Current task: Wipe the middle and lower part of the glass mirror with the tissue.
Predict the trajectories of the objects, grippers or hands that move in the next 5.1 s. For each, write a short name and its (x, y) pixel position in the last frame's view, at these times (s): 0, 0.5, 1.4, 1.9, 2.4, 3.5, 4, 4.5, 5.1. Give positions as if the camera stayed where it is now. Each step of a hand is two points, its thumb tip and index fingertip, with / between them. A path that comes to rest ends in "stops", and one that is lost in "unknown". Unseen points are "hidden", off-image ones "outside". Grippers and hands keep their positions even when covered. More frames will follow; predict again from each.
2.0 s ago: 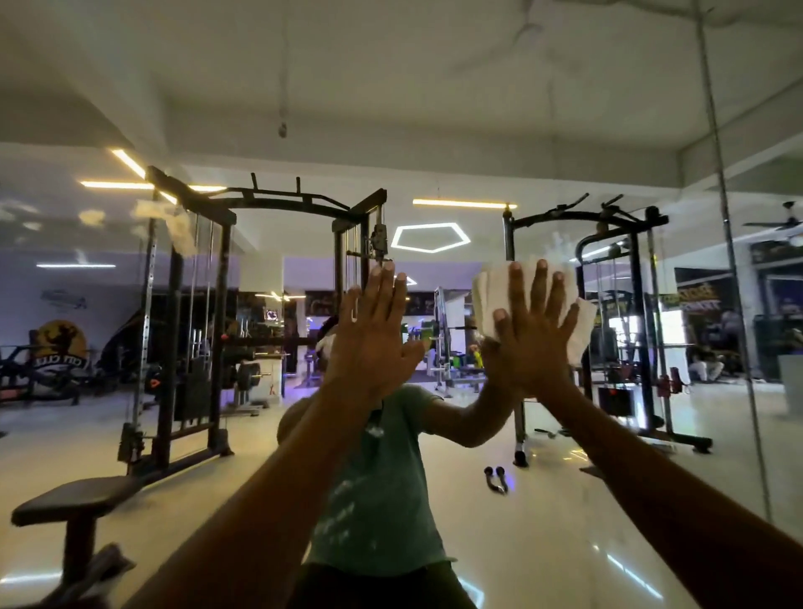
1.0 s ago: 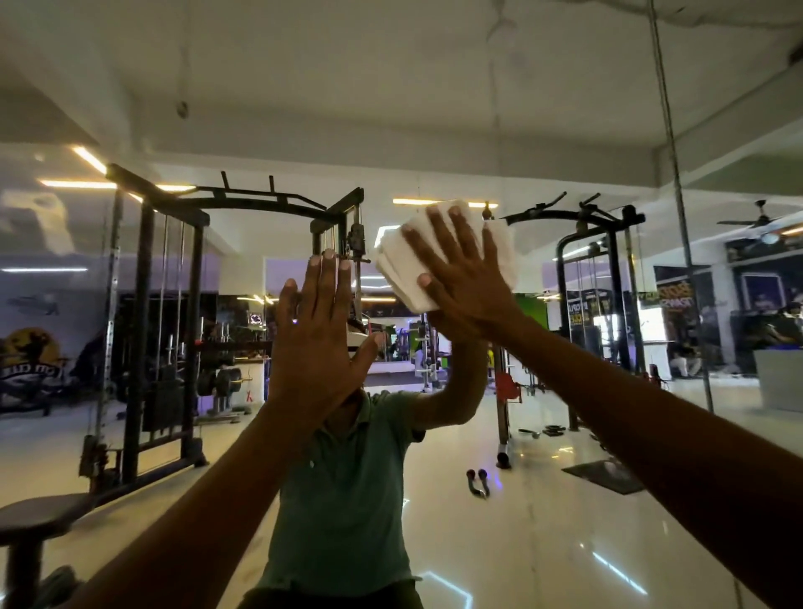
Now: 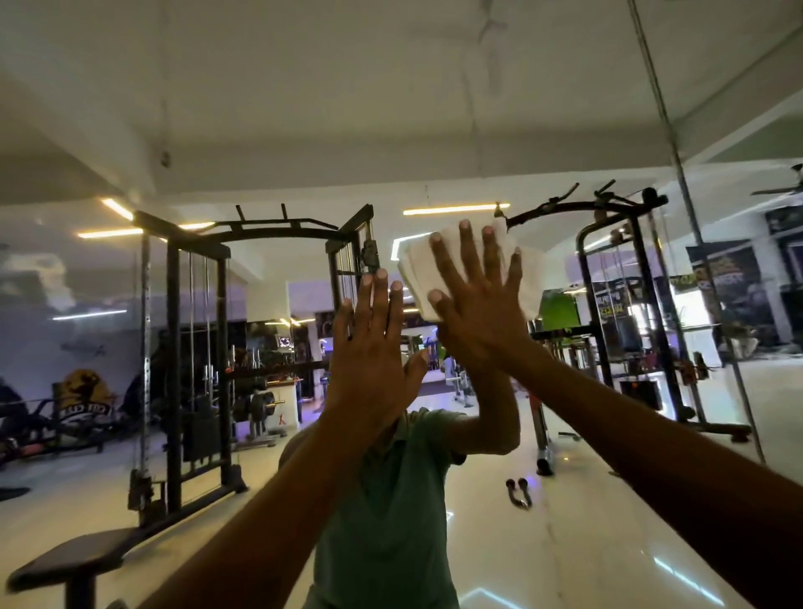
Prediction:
white folded tissue: (472, 270) (492, 261) (592, 256) (651, 251) (660, 296) (485, 357) (410, 317) (487, 306) (497, 320)
left hand: (428, 346)/(395, 283) (437, 354)/(394, 282) (449, 352)/(405, 278) (500, 367)/(461, 293) (498, 367)/(460, 293) (446, 445)/(399, 333) (374, 428)/(309, 341) (361, 443)/(304, 356) (359, 447)/(303, 360)
right hand: (431, 292)/(439, 240) (452, 272)/(475, 221) (552, 242)/(585, 218) (626, 244)/(653, 213) (632, 293)/(655, 258) (447, 385)/(453, 329) (363, 338)/(383, 279) (434, 309)/(468, 259) (449, 327)/(482, 276)

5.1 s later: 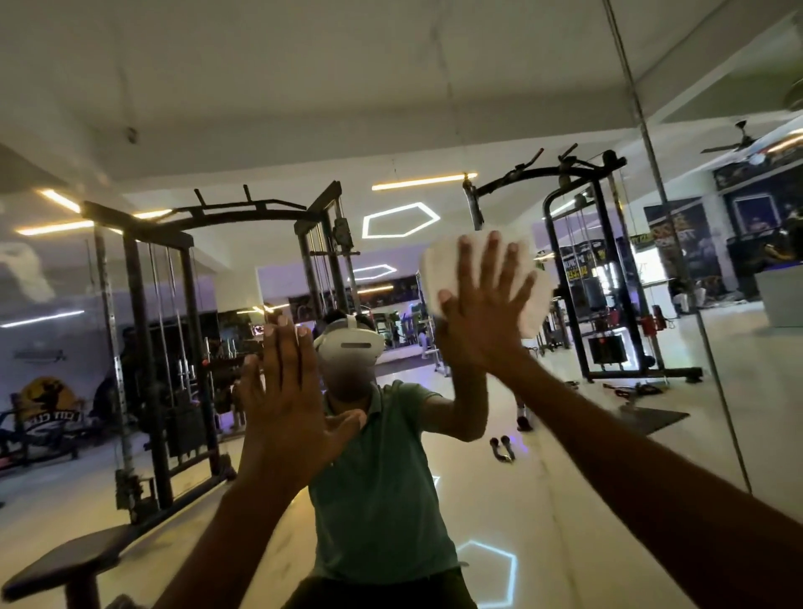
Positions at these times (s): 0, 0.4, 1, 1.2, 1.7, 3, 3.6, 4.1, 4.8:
white folded tissue: (484, 281) (469, 320) (468, 300) (371, 292) (364, 290) (287, 290) (275, 280) (402, 366) (525, 377)
left hand: (365, 410)/(301, 334) (362, 410)/(303, 335) (362, 411)/(303, 334) (346, 415)/(275, 337) (301, 433)/(215, 361) (297, 431)/(212, 360) (299, 431)/(216, 361) (334, 449)/(281, 373) (446, 432)/(406, 369)
right hand: (440, 291)/(468, 240) (442, 351)/(434, 297) (431, 312)/(450, 261) (327, 313)/(341, 254) (323, 321)/(328, 260) (249, 329)/(248, 271) (235, 310)/(238, 251) (361, 390)/(376, 333) (497, 400)/(503, 348)

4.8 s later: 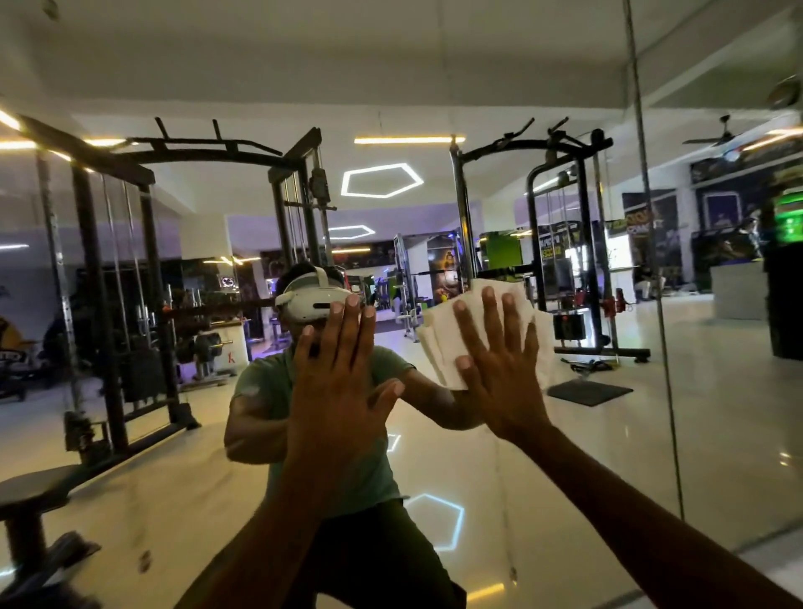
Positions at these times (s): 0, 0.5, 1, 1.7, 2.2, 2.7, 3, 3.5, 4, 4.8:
white folded tissue: (484, 333) (504, 356) (595, 350) (511, 430) (611, 438) (636, 462) (520, 557) (546, 517) (587, 425) (346, 437)
left hand: (401, 381)/(366, 317) (430, 396)/(390, 329) (439, 402)/(409, 336) (448, 403)/(417, 340) (441, 432)/(420, 374) (458, 491)/(440, 428) (456, 493)/(442, 430) (424, 501)/(410, 435) (329, 495)/(297, 431) (241, 493)/(195, 416)
right hand: (454, 353)/(466, 303) (465, 366)/(493, 320) (564, 340)/(598, 318) (480, 438)/(508, 393) (588, 423)/(620, 413) (626, 445)/(652, 444) (481, 548)/(524, 520) (513, 499)/(555, 484) (567, 412)/(596, 396) (299, 486)/(316, 417)

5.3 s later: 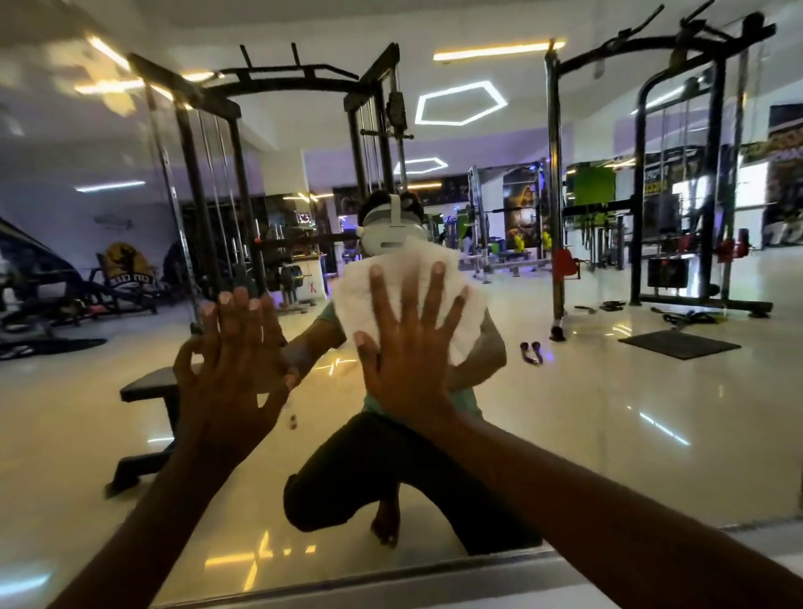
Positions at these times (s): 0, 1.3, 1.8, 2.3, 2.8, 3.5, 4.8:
white folded tissue: (409, 304) (311, 205) (401, 183) (415, 175) (355, 190) (400, 222) (303, 379)
left hand: (294, 376)/(255, 307) (239, 321)/(185, 262) (239, 328)/(179, 266) (237, 328)/(180, 265) (235, 327)/(181, 265) (236, 331)/(179, 267) (207, 356)/(163, 300)
right hand: (359, 326)/(387, 269) (292, 258)/(258, 200) (363, 225)/(359, 153) (369, 205)/(383, 134) (320, 214)/(323, 145) (351, 241)/(382, 182) (268, 413)/(275, 360)

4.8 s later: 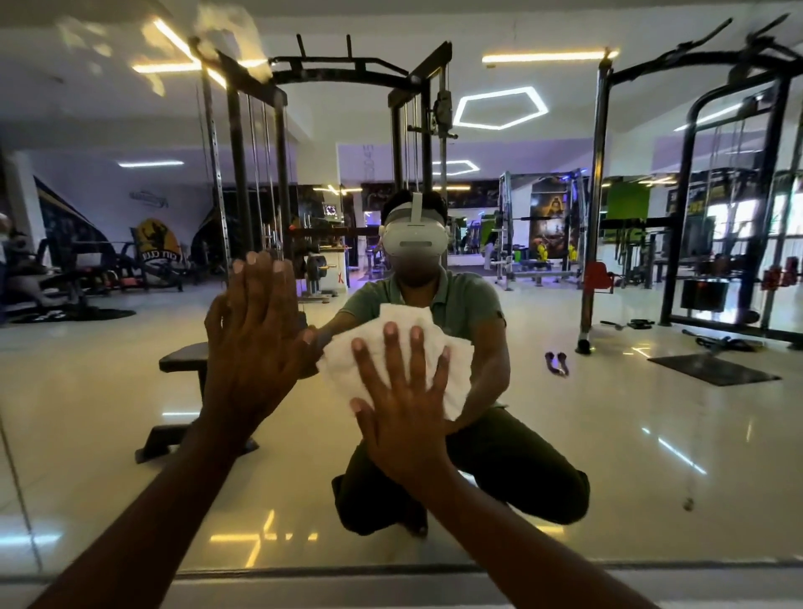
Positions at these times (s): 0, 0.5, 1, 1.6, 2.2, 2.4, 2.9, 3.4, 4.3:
white folded tissue: (397, 362) (391, 368) (484, 385) (485, 376) (467, 364) (458, 387) (348, 360) (416, 312) (316, 298)
left hand: (311, 328)/(274, 269) (318, 337)/(275, 279) (326, 351)/(279, 293) (347, 354)/(286, 299) (343, 375)/(287, 311) (338, 376)/(286, 309) (245, 361)/(221, 301) (214, 316)/(171, 251) (213, 318)/(177, 256)
right hand: (359, 392)/(371, 339) (350, 390)/(370, 339) (438, 385)/(478, 344) (435, 379)/(478, 338) (420, 383)/(449, 335) (424, 412)/(439, 362) (301, 383)/(328, 330) (370, 304)/(428, 275) (280, 329)/(298, 272)

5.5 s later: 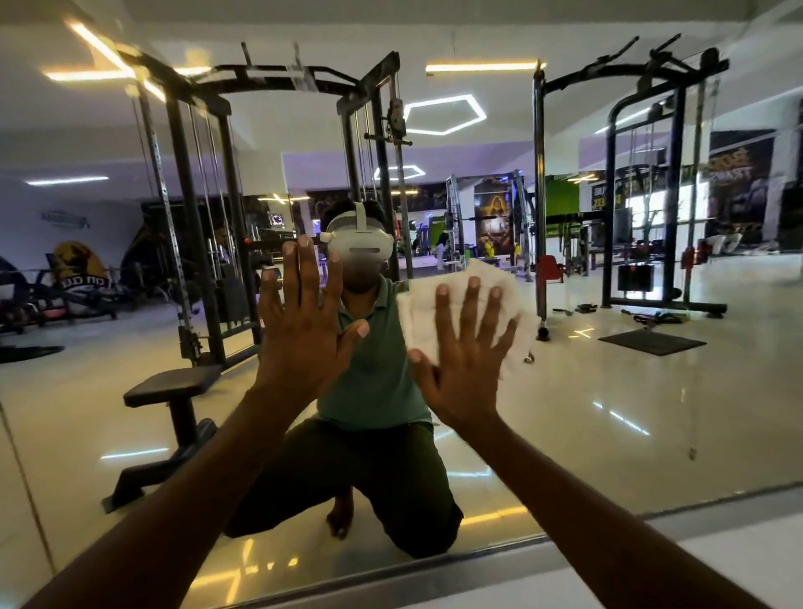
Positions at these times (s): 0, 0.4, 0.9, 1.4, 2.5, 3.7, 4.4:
white folded tissue: (464, 319) (478, 320) (464, 275) (425, 169) (339, 66) outside outside
left hand: (366, 319)/(329, 254) (356, 317)/(331, 253) (246, 303)/(190, 235) (192, 244)/(135, 175) (209, 210)/(150, 133) (264, 145)/(217, 63) (268, 152)/(216, 66)
right hand: (412, 344)/(448, 289) (435, 317)/(475, 277) (420, 269)/(464, 233) (381, 192)/(410, 130) (311, 98)/(304, 26) outside outside

